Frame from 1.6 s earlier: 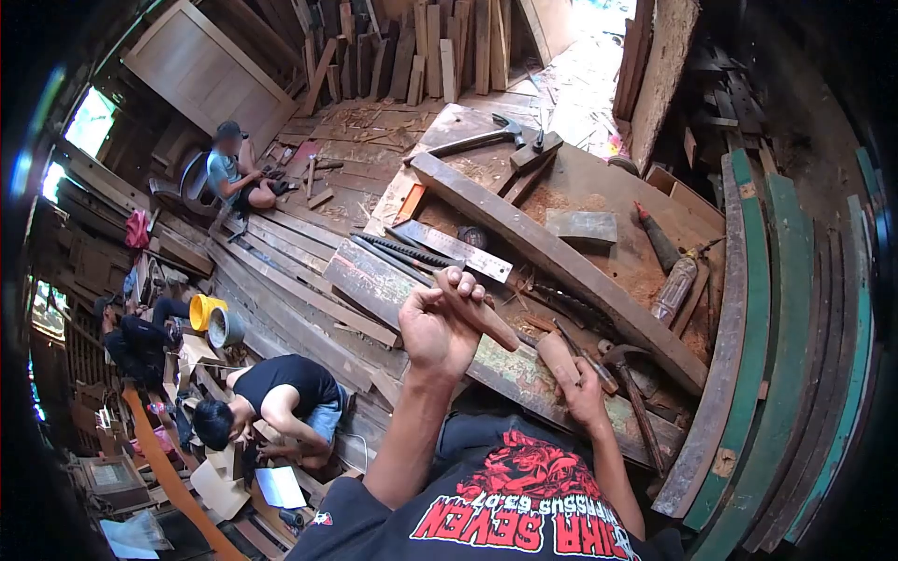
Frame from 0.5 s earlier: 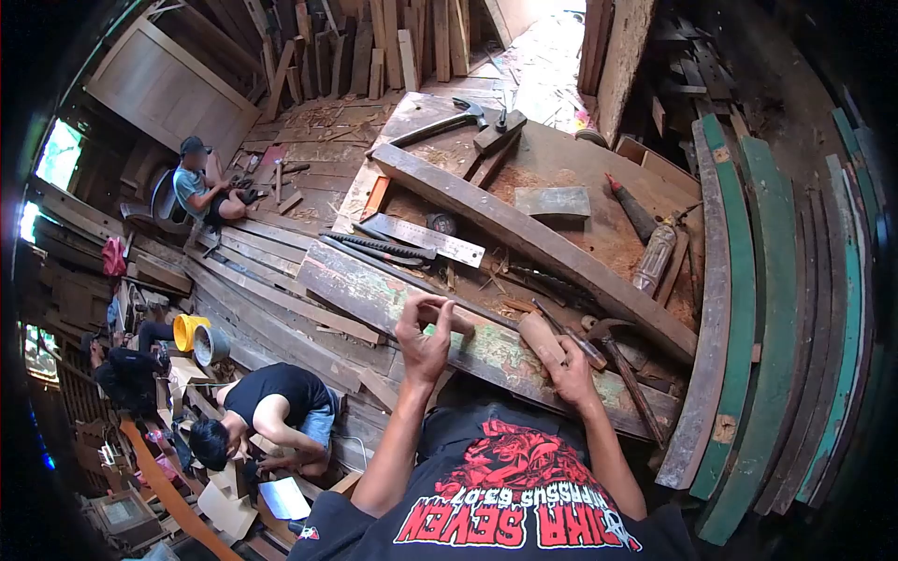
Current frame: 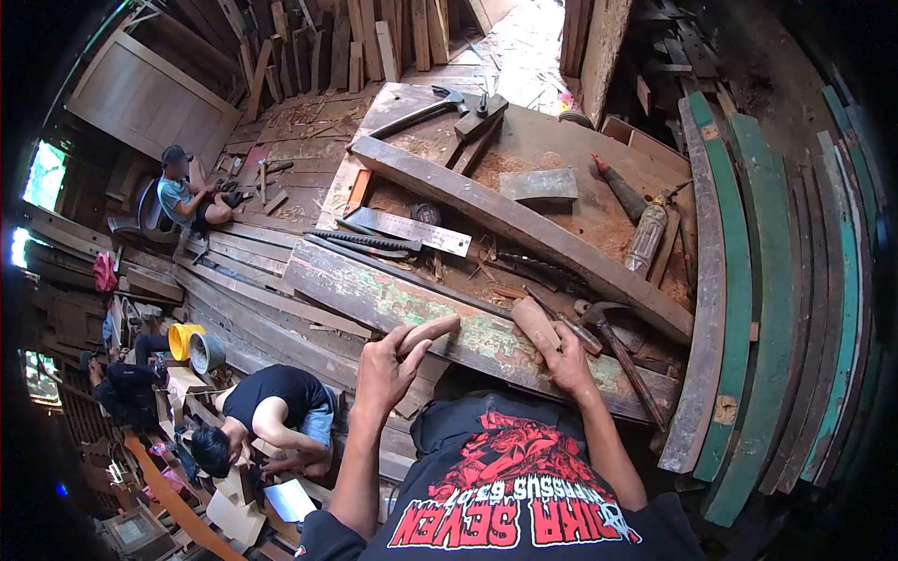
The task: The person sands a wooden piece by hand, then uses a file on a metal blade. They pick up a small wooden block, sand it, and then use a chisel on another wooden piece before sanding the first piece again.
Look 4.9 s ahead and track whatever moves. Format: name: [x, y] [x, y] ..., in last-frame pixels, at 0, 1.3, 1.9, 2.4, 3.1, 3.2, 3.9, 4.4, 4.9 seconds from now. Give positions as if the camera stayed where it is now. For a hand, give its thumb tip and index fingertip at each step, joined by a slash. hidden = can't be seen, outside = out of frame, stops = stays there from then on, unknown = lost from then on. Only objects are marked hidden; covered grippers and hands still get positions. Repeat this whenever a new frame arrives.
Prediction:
small rounded wooden stick: [425, 334] [415, 361] [411, 355] [392, 349] [398, 351] [396, 354] [396, 358] stops
folded brown sandpaper: [536, 327] [418, 314] [433, 322] [418, 319] [425, 322] [430, 323] [413, 324] [431, 315] [432, 321]
left hand: [427, 344]/[418, 330] [415, 347]/[419, 365] [412, 339]/[410, 364] [397, 332]/[381, 356] [400, 331]/[389, 359] [398, 334]/[388, 362] [400, 338]/[385, 367] [399, 342]/[391, 368] [400, 345]/[393, 373]
right hand: [535, 335]/[538, 335] [424, 334]/[433, 296] [432, 337]/[451, 329] [415, 333]/[435, 327] [419, 337]/[443, 330] [423, 339]/[445, 333] [411, 341]/[431, 331] [424, 334]/[444, 325] [432, 335]/[448, 327]

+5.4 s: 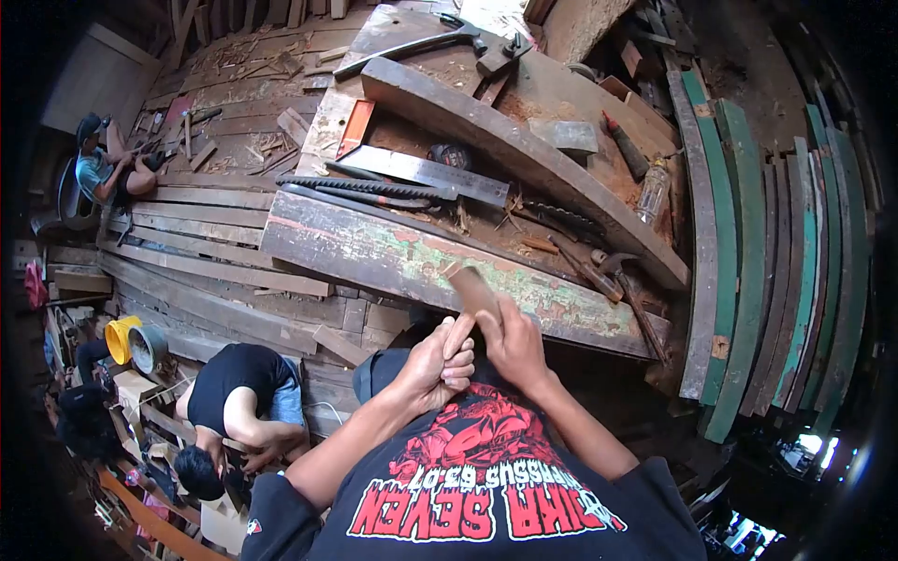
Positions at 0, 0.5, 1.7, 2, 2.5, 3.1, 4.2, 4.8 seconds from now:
small rounded wooden stick: [457, 337] [451, 342] [463, 318] [463, 317] [459, 316] [465, 334] hidden [468, 315]
folded brown sandpaper: [474, 293] [450, 307] [481, 268] [478, 267] [475, 262] [463, 291] [447, 312] [493, 265]
left hand: [452, 310]/[453, 345] [447, 316]/[446, 350] [459, 312]/[452, 336] [460, 309]/[451, 337] [454, 308]/[454, 335] [458, 304]/[466, 335] [460, 314]/[472, 336] [449, 310]/[454, 338]
right hand: [480, 313]/[491, 300] [465, 325]/[473, 302] [483, 296]/[492, 274] [481, 291]/[489, 273] [478, 287]/[486, 272] [473, 310]/[479, 286] [457, 330]/[464, 305] [492, 285]/[505, 266]

